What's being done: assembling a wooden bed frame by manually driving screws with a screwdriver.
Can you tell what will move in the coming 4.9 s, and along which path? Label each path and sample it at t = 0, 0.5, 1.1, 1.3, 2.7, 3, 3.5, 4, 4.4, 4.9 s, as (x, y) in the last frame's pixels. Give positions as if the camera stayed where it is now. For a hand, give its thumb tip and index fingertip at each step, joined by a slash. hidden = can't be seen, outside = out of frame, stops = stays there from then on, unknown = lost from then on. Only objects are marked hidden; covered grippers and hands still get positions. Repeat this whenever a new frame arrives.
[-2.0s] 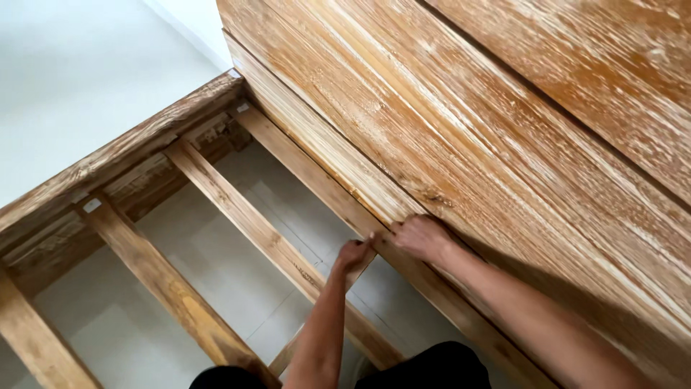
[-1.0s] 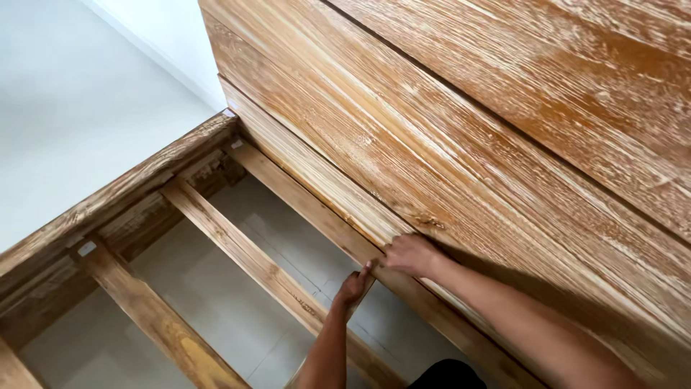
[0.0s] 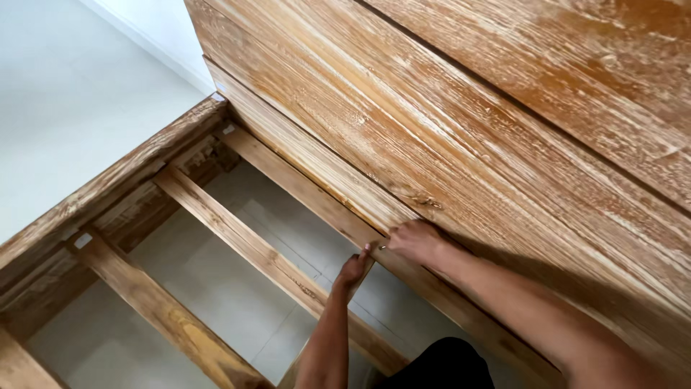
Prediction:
right hand: (400, 240)/(400, 245) (405, 244)/(403, 246) (395, 249)/(396, 252) (388, 254)/(396, 255) unknown

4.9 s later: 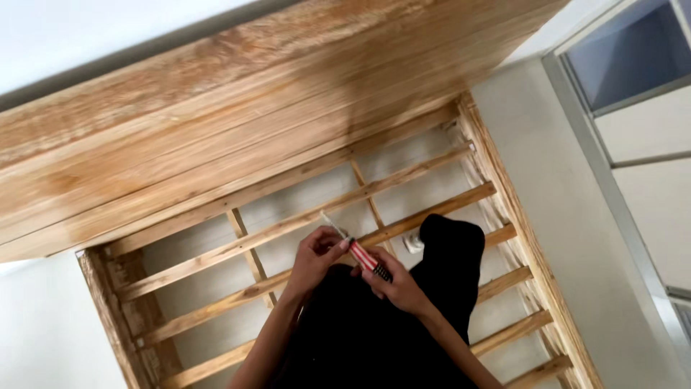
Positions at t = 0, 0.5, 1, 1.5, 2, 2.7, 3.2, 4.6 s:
red-striped screwdriver: (358, 251) (427, 202) (400, 186) (383, 197) (376, 155) (366, 154) (361, 150) (353, 150)
left hand: (350, 242)/(344, 233) (418, 204)/(409, 199) (395, 191)/(392, 190) (378, 196)/(378, 194) (400, 196)/(399, 190) (395, 178)/(387, 173) (397, 170)/(381, 159) (384, 173)/(371, 170)
right hand: (363, 272)/(358, 251) (445, 198)/(432, 199) (406, 180)/(409, 184) (389, 197)/(387, 200) (381, 161)/(381, 157) (368, 157)/(366, 152) (363, 154)/(361, 150) (352, 150)/(352, 142)

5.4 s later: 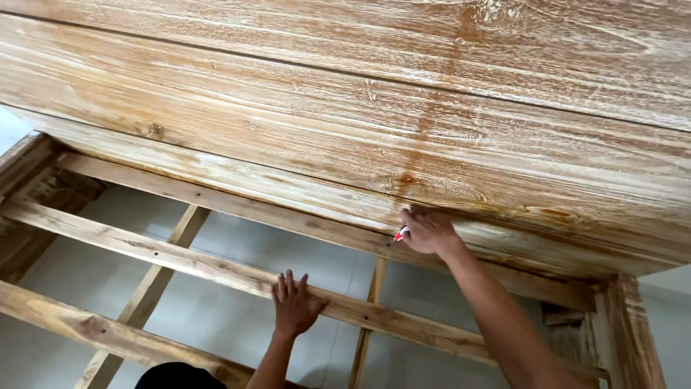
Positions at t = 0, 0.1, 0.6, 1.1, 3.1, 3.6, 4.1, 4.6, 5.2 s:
left hand: (329, 301)/(304, 276) (329, 300)/(306, 274) (331, 303)/(309, 275) (331, 305)/(308, 275) (375, 256)/(375, 237) (371, 236)/(375, 261) (377, 228)/(381, 255) (377, 231)/(380, 256) (376, 233)/(382, 257)
right hand: (405, 231)/(406, 221) (393, 228)/(403, 215) (398, 233)/(391, 221) (415, 229)/(395, 212) (401, 230)/(415, 218) (406, 234)/(405, 216) (407, 242)/(404, 232) (399, 240)/(411, 222) (404, 230)/(392, 218)

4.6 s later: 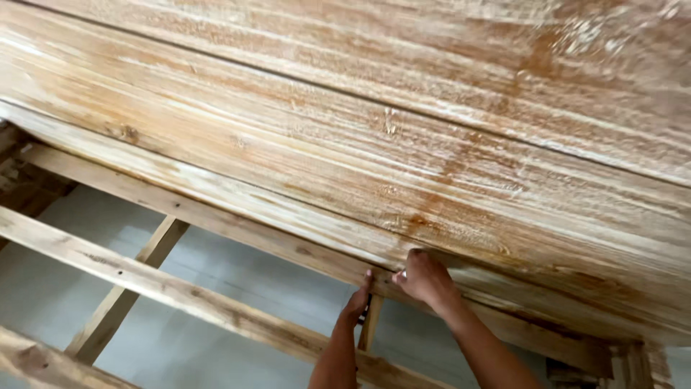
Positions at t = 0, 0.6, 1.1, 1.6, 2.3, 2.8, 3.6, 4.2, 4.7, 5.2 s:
right hand: (396, 283)/(411, 262) (402, 270)/(390, 254) (401, 277)/(393, 270) (394, 276)/(410, 271) (399, 282)/(404, 270) (410, 278)/(405, 276) (407, 286)/(413, 267) (409, 284)/(419, 283) (404, 283)/(402, 285) (398, 286)/(404, 281)

